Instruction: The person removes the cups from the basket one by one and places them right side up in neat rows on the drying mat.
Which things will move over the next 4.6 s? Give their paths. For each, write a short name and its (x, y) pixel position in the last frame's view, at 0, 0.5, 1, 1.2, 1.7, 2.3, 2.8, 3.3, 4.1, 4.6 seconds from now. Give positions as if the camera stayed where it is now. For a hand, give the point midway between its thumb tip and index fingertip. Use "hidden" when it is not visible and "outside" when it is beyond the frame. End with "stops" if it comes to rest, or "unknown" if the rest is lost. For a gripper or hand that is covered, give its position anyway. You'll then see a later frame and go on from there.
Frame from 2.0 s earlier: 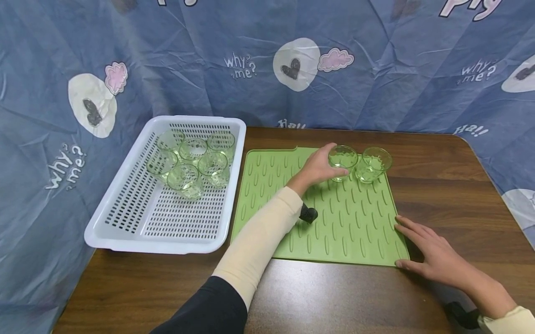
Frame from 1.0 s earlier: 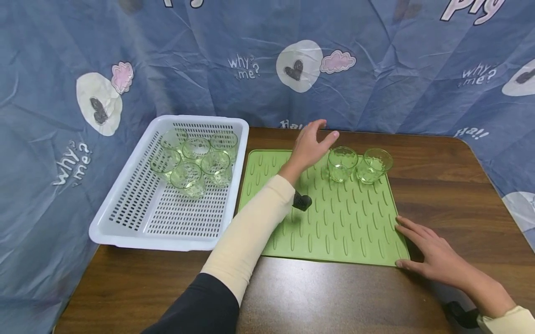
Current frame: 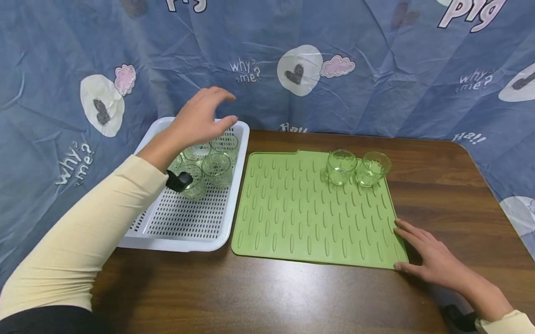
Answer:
clear green glass cup: (192, 182) (192, 182) (192, 182) (192, 182) (192, 182) (189, 183) (194, 185) (195, 189) (196, 191) (193, 193)
left hand: (228, 108) (196, 143) (185, 165) (178, 163) (182, 167) (186, 178) (190, 183) (193, 186) (190, 190) (187, 192)

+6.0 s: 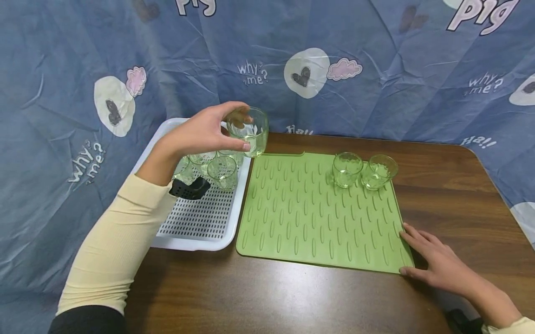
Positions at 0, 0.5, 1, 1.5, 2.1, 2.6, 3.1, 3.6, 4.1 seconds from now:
clear green glass cup: (248, 131) (276, 127) (296, 127) (308, 139) (314, 161) (315, 164) stops
left hand: (243, 129) (271, 124) (290, 124) (301, 136) (306, 157) (307, 160) stops

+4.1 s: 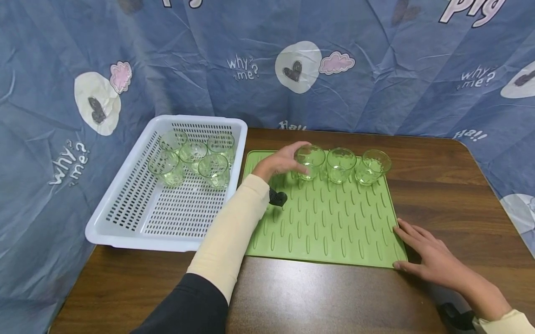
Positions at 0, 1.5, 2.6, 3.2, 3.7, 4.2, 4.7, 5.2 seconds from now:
clear green glass cup: (215, 170) (215, 170) (215, 170) (215, 170) (213, 172) (212, 176) (211, 179) (210, 181)
left hand: (302, 158) (289, 153) (215, 138) (205, 158) (207, 165) (208, 172) (209, 173) (209, 177)

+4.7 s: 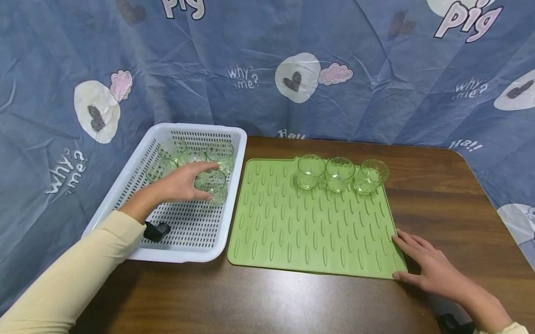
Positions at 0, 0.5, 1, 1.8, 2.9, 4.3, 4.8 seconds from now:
clear green glass cup: (211, 186) (211, 189) (211, 188) (211, 187) (191, 166) (252, 145) (281, 145)
left hand: (209, 181) (209, 185) (208, 185) (208, 186) (190, 163) (251, 140) (277, 140)

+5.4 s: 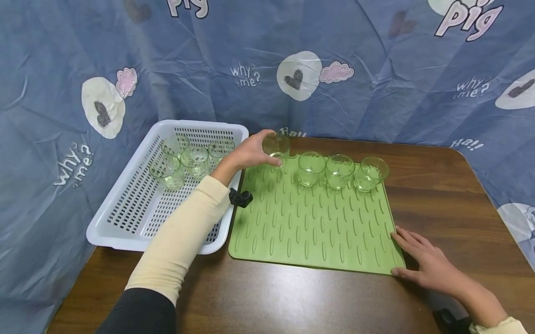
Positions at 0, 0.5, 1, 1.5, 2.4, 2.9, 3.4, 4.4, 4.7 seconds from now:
clear green glass cup: (276, 149) (283, 161) (280, 158) (275, 154) (279, 165) stops
left hand: (272, 148) (277, 159) (275, 155) (269, 151) (273, 159) (273, 159) (271, 158) (273, 158) (262, 161)

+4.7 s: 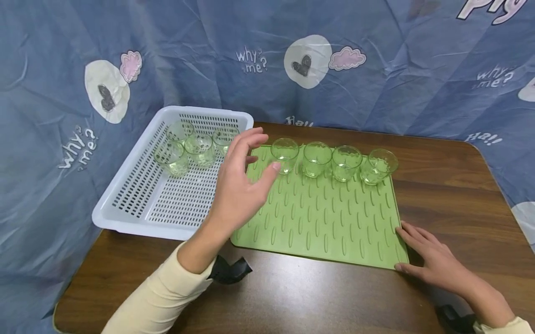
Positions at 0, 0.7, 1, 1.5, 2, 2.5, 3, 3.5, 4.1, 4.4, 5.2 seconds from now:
clear green glass cup: (172, 159) (172, 159) (172, 159) (172, 159) (172, 159) (173, 160) (177, 164) (179, 163) (177, 163) (171, 159) (186, 127)
left hand: (266, 151) (194, 129) (173, 127) (160, 142) (164, 149) (169, 155) (175, 161) (179, 162) (178, 161) (171, 157) (188, 126)

